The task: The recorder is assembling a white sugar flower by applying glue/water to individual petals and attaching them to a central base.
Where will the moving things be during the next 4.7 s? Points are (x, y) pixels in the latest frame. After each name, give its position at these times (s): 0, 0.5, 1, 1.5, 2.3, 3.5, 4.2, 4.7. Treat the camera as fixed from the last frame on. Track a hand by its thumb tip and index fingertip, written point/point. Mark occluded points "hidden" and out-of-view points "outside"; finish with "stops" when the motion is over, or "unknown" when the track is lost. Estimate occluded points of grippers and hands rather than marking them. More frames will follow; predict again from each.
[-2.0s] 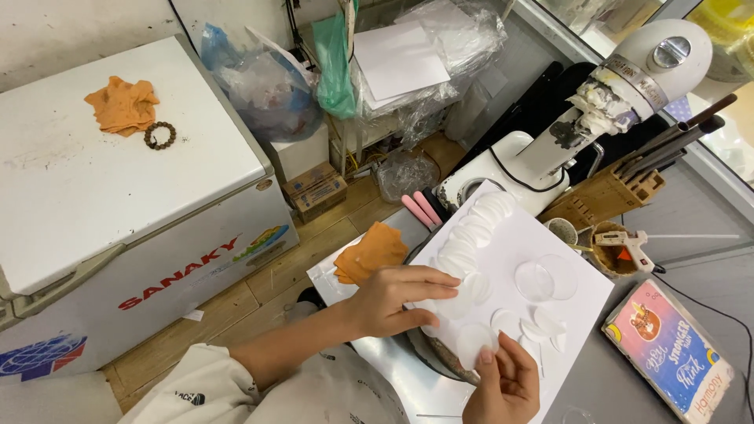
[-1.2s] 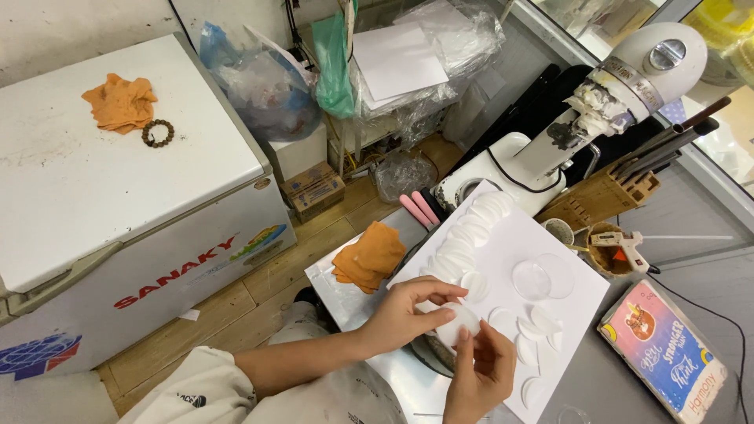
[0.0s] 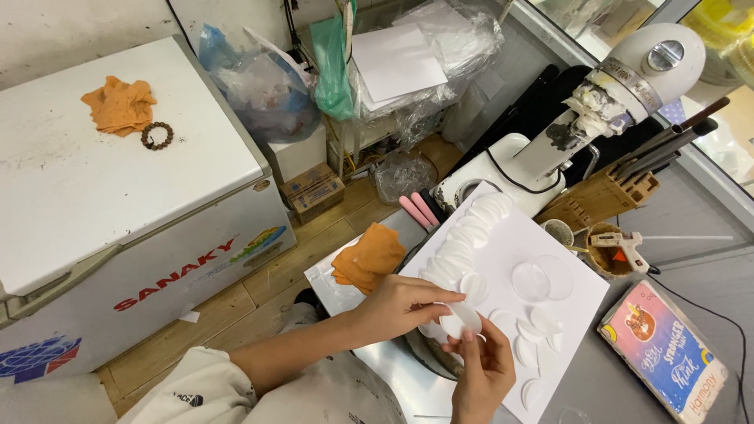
white sugar petal: (461, 319) (450, 317) (451, 323) (452, 326) (441, 353) (466, 367) (466, 355) (434, 306)
left hand: (446, 316)/(460, 294) (444, 304)/(455, 291) (444, 315)/(464, 302) (443, 311)/(462, 304) (439, 354)/(442, 337) (444, 380)/(467, 356) (447, 375)/(462, 342) (415, 309)/(431, 295)
right hand: (468, 332)/(478, 317) (464, 332)/(462, 313) (456, 337)/(465, 315) (468, 336)/(479, 320) (453, 366)/(464, 349) (476, 363)/(505, 354) (458, 371)/(477, 357) outside

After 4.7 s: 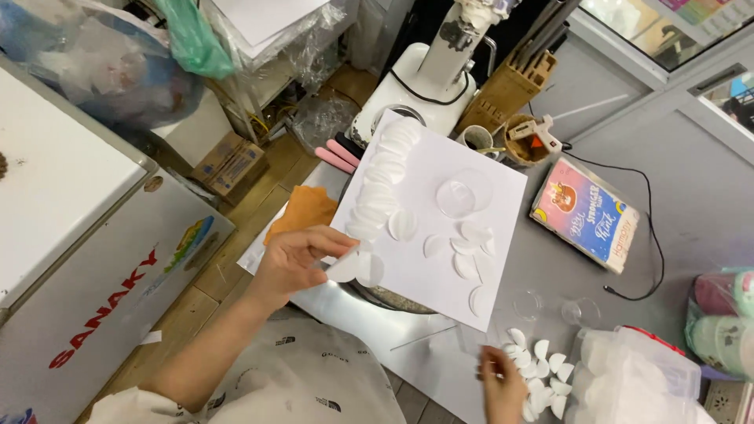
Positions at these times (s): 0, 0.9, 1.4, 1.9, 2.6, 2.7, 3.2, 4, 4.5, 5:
white sugar petal: (346, 266) (336, 257) (350, 270) (378, 307) (385, 312) (381, 304) (351, 275) (376, 274) (383, 312) (370, 287)
thin white paintbrush: (426, 336) (473, 334) (461, 331) (433, 361) (431, 324) (432, 322) (515, 280) (472, 311) (431, 316) (513, 284)
left hand: (324, 278)/(343, 255) (315, 266)/(337, 245) (327, 276)/(350, 257) (358, 303)/(383, 287) (367, 308)/(386, 296) (364, 299)/(383, 289) (333, 284)/(347, 249) (365, 286)/(376, 264) (365, 313)/(380, 296) (360, 312)/(372, 260)
right hand: (484, 358)/(486, 348) (463, 332)/(464, 327) (453, 317)/(457, 314) (457, 356)/(460, 347) (443, 332)/(447, 330) (442, 326)/(447, 323) (483, 266)/(483, 264) (503, 320)/(499, 311) (461, 328)/(455, 316) (484, 256)/(481, 253)

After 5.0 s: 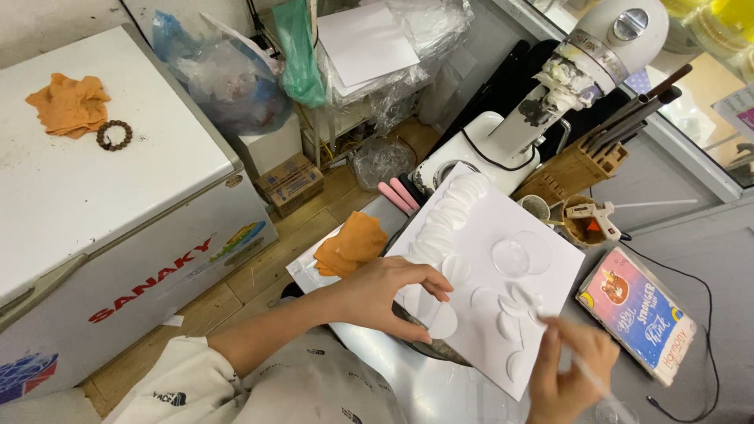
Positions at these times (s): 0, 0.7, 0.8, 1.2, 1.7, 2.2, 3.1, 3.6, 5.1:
white sugar petal: (439, 319) (451, 329) (452, 331) (443, 331) (444, 335) (474, 379) (485, 334) (483, 331) (459, 340)
thin white paintbrush: (577, 359) (522, 372) (525, 370) (510, 379) (524, 386) (499, 408) (505, 374) (504, 373) (490, 362)
left hand: (425, 339)/(447, 295) (442, 338)/(491, 292) (440, 343)/(491, 295) (435, 342)/(487, 295) (434, 344)/(486, 301) (449, 393)/(498, 354) (472, 312)/(460, 312) (472, 319)/(461, 318) (448, 347)/(452, 324)
right hand: (550, 324)/(547, 321) (510, 356)/(506, 347) (508, 352)/(507, 343) (495, 360)/(492, 354) (498, 371)/(491, 366) (477, 386)/(475, 378) (484, 348)/(485, 347) (480, 339)/(482, 338) (460, 352)/(469, 350)

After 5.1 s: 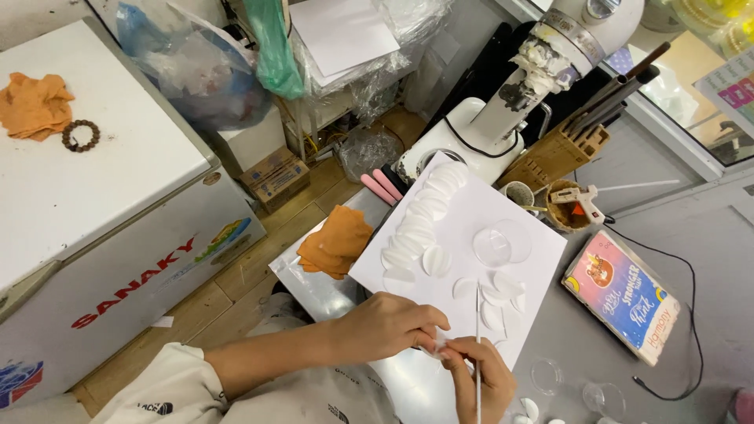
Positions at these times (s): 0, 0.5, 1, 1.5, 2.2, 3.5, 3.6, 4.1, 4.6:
white sugar petal: (439, 345) (535, 273) (517, 271) stops
thin white paintbrush: (478, 359) (572, 312) (468, 359) (458, 352) (470, 357) (453, 349) (453, 349) (462, 352) (466, 349)
white sugar petal: (399, 278) (397, 276) (427, 331) (416, 337) (438, 335) (429, 344) (428, 350) (427, 349) (436, 337)
left hand: (434, 347)/(437, 324) (397, 294)/(383, 275) (411, 326)/(403, 319) (410, 327)/(413, 315) (397, 278)/(389, 274) (415, 319)/(424, 307) (412, 321)/(426, 306) (423, 347)/(414, 341) (423, 334)/(402, 327)
right hand: (448, 350)/(457, 348) (559, 276)/(559, 291) (447, 340)/(447, 320) (435, 344)/(436, 338) (447, 344)/(450, 335) (464, 347)/(445, 349) (471, 346)/(449, 356) (442, 344)/(438, 344) (444, 346)/(446, 334)

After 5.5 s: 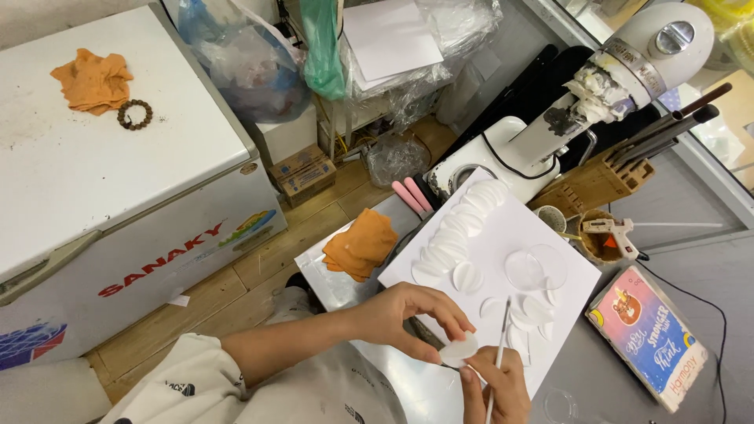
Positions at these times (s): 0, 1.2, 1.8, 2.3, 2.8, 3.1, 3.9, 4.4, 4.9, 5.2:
thin white paintbrush: (498, 362) (597, 281) (495, 373) (507, 372) (560, 378) (501, 342) (584, 313) (501, 363) (531, 334) (491, 382)
white sugar petal: (458, 350) (441, 324) (459, 338) (458, 341) (429, 304) (425, 303) (431, 313) (434, 323) (450, 344) (455, 354)
left hand: (433, 364)/(450, 343) (421, 321)/(437, 313) (438, 322)/(459, 325) (438, 324)/(456, 325) (412, 316)/(429, 279) (412, 321)/(429, 278) (417, 319)/(454, 288) (423, 328)/(467, 298) (433, 350)/(467, 321) (426, 375)/(452, 325)
right hand: (464, 365)/(468, 355) (592, 268)/(590, 270) (504, 376)/(505, 375) (526, 390)/(511, 368) (554, 338)/(550, 328) (481, 319)/(491, 306) (585, 287)/(562, 287) (492, 355)/(480, 333) (519, 371)/(503, 346) (464, 362)/(464, 360)

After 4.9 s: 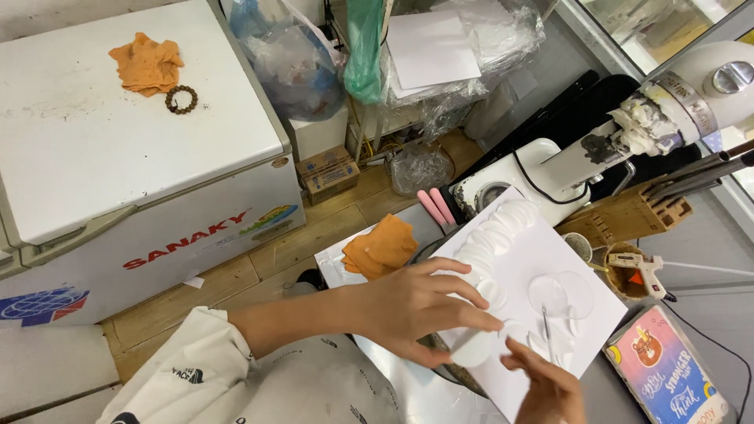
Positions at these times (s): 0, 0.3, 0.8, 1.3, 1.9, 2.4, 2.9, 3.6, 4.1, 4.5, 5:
thin white paintbrush: (550, 351) (500, 396) (505, 379) (494, 370) (588, 389) (555, 379) (528, 353) (494, 302) (542, 366) (551, 351) (525, 346)
white sugar petal: (474, 349) (470, 362) (478, 357) (470, 341) (555, 382) (543, 363) (527, 332) (505, 285) (552, 333) (546, 307) (487, 311)
white sugar petal: hidden hidden (457, 283) (448, 293) (476, 371) (463, 359) (450, 336) (427, 281) (443, 268) (468, 266) (488, 278)
left hand: (455, 353)/(495, 327) (445, 377)/(478, 330) (449, 294)/(441, 283) (450, 288)/(446, 283) (469, 364)/(479, 351) (463, 355)/(467, 335) (444, 329)/(451, 315) (421, 280)/(416, 268) (441, 259)/(448, 257) (456, 260)/(455, 252) (481, 273)/(470, 270)
right hand: (535, 387)/(519, 360) (474, 372)/(474, 371) (481, 370)/(486, 368) (473, 351)/(470, 348) (553, 382)/(540, 366) (540, 375)/(525, 357) (521, 344)/(516, 338) (490, 292)/(485, 291) (548, 338)/(546, 344) (545, 315)/(549, 318) (489, 323)/(497, 322)

